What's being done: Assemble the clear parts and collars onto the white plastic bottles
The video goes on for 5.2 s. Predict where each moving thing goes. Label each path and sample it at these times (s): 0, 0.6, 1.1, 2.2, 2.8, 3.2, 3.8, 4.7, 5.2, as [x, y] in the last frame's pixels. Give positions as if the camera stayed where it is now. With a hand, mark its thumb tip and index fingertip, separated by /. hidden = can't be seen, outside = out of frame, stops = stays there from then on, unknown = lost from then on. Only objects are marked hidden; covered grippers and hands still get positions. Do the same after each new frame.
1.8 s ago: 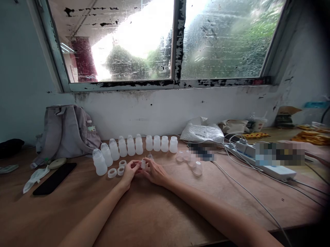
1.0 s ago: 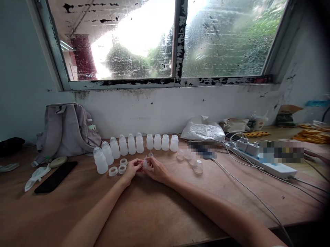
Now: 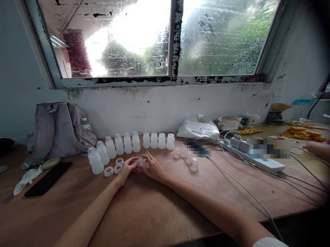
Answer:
white plastic bottle: [146, 141] [146, 141] [146, 142] [150, 161] [149, 166] [150, 167] [152, 168] [155, 167] [155, 165]
left hand: [140, 161]/[140, 159] [138, 157]/[138, 166] [138, 158]/[139, 165] [138, 158]/[138, 163] [140, 160]/[140, 163] [145, 167]/[143, 163] [148, 170]/[143, 166] [145, 167]/[145, 160] [143, 162]/[140, 155]
right hand: [141, 167]/[141, 158] [148, 154]/[146, 149] [148, 141]/[147, 137] [147, 168]/[149, 156] [147, 171]/[146, 158] [149, 173]/[146, 158] [152, 174]/[148, 162] [153, 174]/[150, 162] [154, 170]/[150, 159]

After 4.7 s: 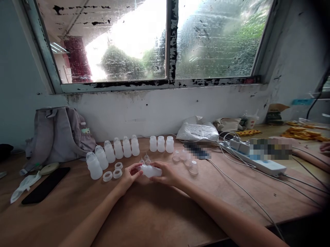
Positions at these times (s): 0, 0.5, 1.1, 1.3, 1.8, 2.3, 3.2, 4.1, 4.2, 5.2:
white plastic bottle: [154, 172] [154, 169] [159, 178] [153, 174] [151, 174] [148, 177] [148, 174] [152, 177] stops
white screw collar: [144, 169] [145, 166] [147, 171] [143, 167] [143, 172] [142, 166] [147, 164] [150, 167] stops
clear bottle cap: [176, 156] [176, 156] [176, 156] [176, 156] [176, 156] [176, 156] [158, 153] [150, 158] stops
clear silicone nipple: hidden hidden [141, 169] [138, 162] [137, 167] [139, 160] [147, 158] [150, 161] stops
left hand: [143, 171]/[144, 164] [141, 166]/[139, 158] [145, 172]/[146, 164] [140, 165]/[143, 160] [143, 169]/[145, 169] [146, 170]/[147, 164] [152, 180]/[150, 168] [156, 184]/[152, 173] [155, 184]/[152, 174] [156, 182]/[155, 173]
right hand: [151, 179]/[149, 166] [152, 174]/[149, 163] [154, 170]/[151, 179] [149, 175]/[148, 169] [147, 182]/[148, 169] [150, 171]/[145, 169] [166, 149]/[162, 150] [146, 161]/[148, 156] [147, 162]/[149, 156] [151, 162]/[150, 158]

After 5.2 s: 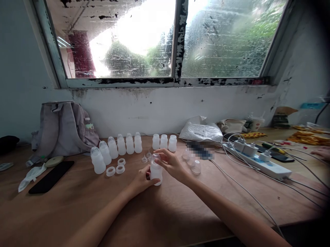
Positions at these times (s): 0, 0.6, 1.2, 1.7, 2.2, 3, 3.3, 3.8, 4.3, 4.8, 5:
white plastic bottle: [156, 174] [156, 174] [156, 176] [148, 140] [146, 144] stops
white screw collar: [156, 163] [156, 163] [156, 166] [149, 132] [146, 138] stops
white screw collar: [121, 162] [121, 162] [121, 162] hidden hidden [143, 166] [144, 170] [143, 173] [147, 175] [150, 169] [150, 169]
clear bottle cap: [156, 158] [156, 156] [156, 160] [150, 128] [146, 133] stops
clear silicone nipple: [156, 158] [156, 158] [156, 161] [149, 130] [146, 135] stops
clear silicone nipple: hidden hidden hidden [151, 159] [151, 159] [150, 164] [150, 166] [147, 168] [148, 171] [150, 166] [150, 166]
left hand: [159, 179]/[158, 171] [160, 180]/[158, 169] [159, 181]/[158, 172] [135, 165]/[133, 157] [130, 164]/[129, 159] [146, 169]/[146, 161] [147, 172]/[147, 165] [149, 174]/[145, 170] [146, 165]/[147, 169] [150, 177]/[152, 163] [148, 178]/[151, 163]
right hand: [156, 159]/[154, 155] [155, 158]/[155, 153] [155, 163]/[157, 157] [148, 130]/[148, 126] [146, 136]/[145, 131] [149, 175]/[146, 173] [153, 168]/[147, 165] [151, 169]/[146, 169] [150, 172]/[148, 169] [152, 167]/[153, 165] [152, 168]/[154, 164]

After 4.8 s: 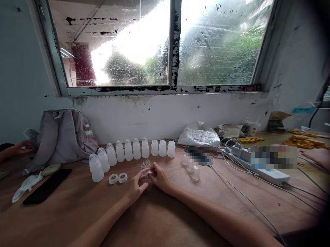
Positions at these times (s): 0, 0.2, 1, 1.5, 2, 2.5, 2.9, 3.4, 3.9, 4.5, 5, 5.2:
white plastic bottle: [155, 148] [155, 148] [155, 148] [155, 148] [153, 149] [152, 169] [151, 173] [152, 173] [152, 172] [152, 175] [154, 181] [151, 181]
white screw collar: [148, 176] [148, 176] [150, 176] [142, 170] [141, 170] [140, 170] [143, 172] [144, 170] [145, 169] [144, 172] [145, 168] [146, 167]
clear silicone nipple: [148, 173] [149, 173] [146, 174] [144, 166] [143, 165] [141, 168] [140, 168] [140, 168] [140, 167] [141, 165] [143, 162] [144, 161]
left hand: [148, 184]/[150, 170] [147, 186]/[150, 169] [146, 173]/[145, 167] [140, 168]/[141, 172] [138, 166]/[140, 174] [135, 166]/[140, 173] [140, 168]/[139, 172] [142, 172]/[142, 168] [141, 169]/[139, 164] [144, 171]/[144, 169] unknown
right hand: [151, 174]/[152, 172] [151, 174]/[152, 170] [151, 173]/[152, 171] [155, 161]/[153, 150] [155, 147]/[154, 146] [152, 170]/[153, 163] [153, 180]/[148, 166] [154, 179]/[149, 165] [154, 178]/[149, 164] [150, 181]/[148, 167] [149, 181]/[147, 179] [149, 171]/[143, 175]

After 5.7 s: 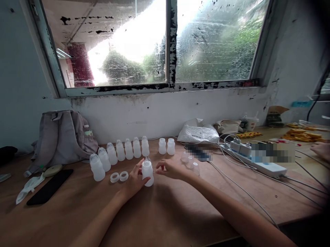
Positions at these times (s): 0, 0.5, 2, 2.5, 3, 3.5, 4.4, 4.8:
white plastic bottle: [148, 175] [149, 175] [149, 175] [149, 176] [149, 176] [149, 175] [152, 147] [152, 147]
white screw collar: [147, 165] [148, 165] [148, 164] [148, 166] [148, 166] [148, 165] [152, 140] [152, 140]
clear bottle cap: [195, 168] [191, 168] [147, 157] [147, 159] [146, 159] [147, 160] [152, 135] [151, 137]
clear silicone nipple: [146, 160] [148, 159] [147, 159] [148, 160] [147, 161] [147, 161] [152, 136] [151, 137]
left hand: [150, 178]/[145, 160] [151, 181]/[147, 165] [152, 181]/[150, 169] [151, 182]/[150, 170] [151, 181]/[150, 170] [152, 181]/[150, 169] [137, 172]/[138, 166] [129, 169]/[130, 169]
right hand: [157, 172]/[159, 171] [195, 169]/[190, 164] [150, 159]/[145, 155] [149, 160]/[145, 156] [149, 161]/[145, 157] [150, 164]/[146, 160] [154, 139]/[152, 135] [151, 142]/[151, 135]

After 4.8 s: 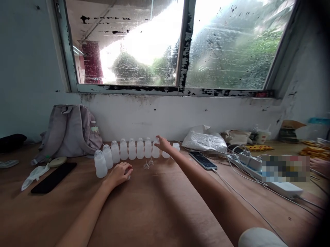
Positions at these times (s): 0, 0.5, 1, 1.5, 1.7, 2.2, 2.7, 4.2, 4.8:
white screw collar: hidden hidden [127, 170] [127, 170] [129, 170] [139, 170] [140, 173] [139, 171] [144, 168]
clear silicone nipple: [146, 166] [146, 166] [146, 166] [146, 166] [146, 166] [145, 168] [144, 170] [139, 168] [144, 165]
left hand: [132, 169]/[133, 169] [132, 167]/[132, 169] [134, 169]/[130, 167] [133, 174]/[129, 168] [133, 173]/[130, 167] [142, 175]/[141, 166] [144, 177]/[142, 171] [137, 165]/[136, 168] [141, 169]/[143, 164]

